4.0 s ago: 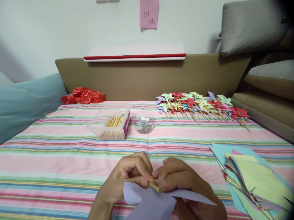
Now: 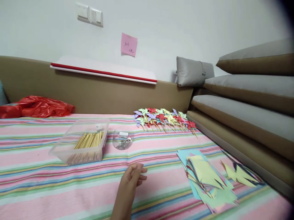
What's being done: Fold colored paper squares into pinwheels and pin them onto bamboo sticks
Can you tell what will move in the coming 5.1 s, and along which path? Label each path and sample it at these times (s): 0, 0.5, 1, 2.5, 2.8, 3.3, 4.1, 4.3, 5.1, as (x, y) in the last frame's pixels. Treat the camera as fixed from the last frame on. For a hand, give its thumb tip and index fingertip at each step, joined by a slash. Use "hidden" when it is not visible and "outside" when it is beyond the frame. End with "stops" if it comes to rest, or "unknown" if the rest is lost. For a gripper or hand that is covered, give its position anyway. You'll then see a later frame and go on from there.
yellow paper square: (206, 172) (206, 172) (207, 174) (178, 151) (146, 165) (148, 166) (138, 162) (139, 161) (141, 162)
left hand: (142, 163)/(144, 169) (149, 170)/(149, 174) (149, 168)/(149, 173) (148, 165)/(152, 168) (145, 167)/(145, 159) (149, 171)/(144, 159) (141, 167)/(135, 156) (141, 166)/(138, 158) (146, 168)/(142, 160)

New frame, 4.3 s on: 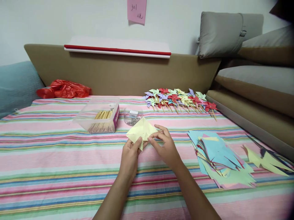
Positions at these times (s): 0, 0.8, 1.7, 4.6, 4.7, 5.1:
yellow paper square: (142, 131) (143, 132) (148, 139) (151, 131) (153, 129) (164, 127)
left hand: (144, 136)/(142, 130) (148, 138)/(146, 132) (151, 144)/(148, 136) unknown
right hand: (150, 139)/(149, 139) (150, 138)/(149, 139) (153, 140)/(149, 138) (153, 133)/(152, 130) (156, 131)/(155, 129) (163, 128)/(158, 124)

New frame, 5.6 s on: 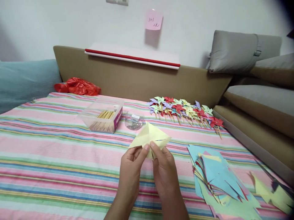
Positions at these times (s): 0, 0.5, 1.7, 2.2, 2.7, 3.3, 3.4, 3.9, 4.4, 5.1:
yellow paper square: (150, 139) (138, 139) (137, 142) (139, 143) (140, 142) (134, 141) (141, 147) (145, 150) (150, 141) (137, 142)
left hand: (149, 145)/(148, 142) (136, 140)/(138, 141) (137, 146)/(141, 148) (141, 147)/(144, 146) (141, 148)/(140, 148) (136, 145)/(137, 147) (139, 147)/(141, 147) (144, 153)/(144, 152) (150, 148)/(148, 147) (135, 141)/(137, 142)
right hand: (152, 142)/(150, 136) (157, 144)/(157, 136) (146, 147)/(145, 150) (145, 147)/(147, 149) (144, 147)/(147, 150) (154, 145)/(160, 140) (156, 145)/(161, 137) (144, 155)/(141, 148) (149, 145)/(145, 140) (145, 156)/(143, 148)

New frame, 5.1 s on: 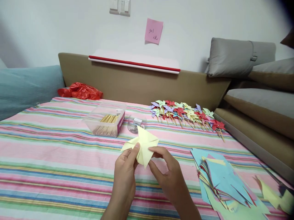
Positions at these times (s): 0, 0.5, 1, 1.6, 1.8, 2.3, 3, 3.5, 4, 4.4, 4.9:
yellow paper square: (142, 145) (146, 145) (150, 146) (151, 146) (150, 146) (148, 146) (143, 146) (142, 146) (155, 155) (157, 159) (156, 161)
left hand: (141, 144)/(142, 145) (147, 148)/(146, 152) (150, 151)/(149, 158) (150, 150)/(151, 151) (151, 150)/(151, 153) (149, 149)/(148, 152) (145, 149)/(142, 149) (144, 148)/(140, 149) (152, 157)/(143, 168) (155, 159)/(151, 166) (155, 161)/(148, 168)
right hand: (151, 160)/(149, 152) (152, 155)/(150, 158) (154, 151)/(154, 155) (153, 150)/(154, 155) (152, 150)/(153, 155) (152, 151)/(152, 155) (145, 160)/(146, 156) (151, 157)/(152, 154) (157, 157)/(154, 155) (158, 159)/(153, 159) (156, 160)/(153, 160)

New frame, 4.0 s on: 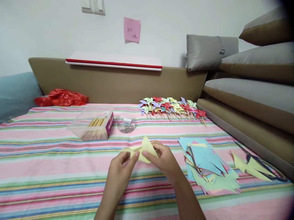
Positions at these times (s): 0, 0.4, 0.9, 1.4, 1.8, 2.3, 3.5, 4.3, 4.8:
yellow paper square: (142, 150) (145, 153) (144, 155) (157, 137) (152, 137) (141, 141) (133, 144) stops
left hand: (139, 153)/(133, 164) (142, 154)/(139, 161) (142, 156)/(137, 163) (143, 156)/(138, 147) (151, 142)/(150, 136) (141, 142)/(140, 144) (136, 146)/(133, 149) (138, 147)/(136, 147) (138, 148)/(136, 149)
right hand: (144, 152)/(141, 150) (145, 154)/(141, 154) (144, 155)/(141, 155) (158, 137)/(154, 136) (153, 138)/(150, 135) (142, 141)/(139, 139) (139, 147)/(138, 148) stops

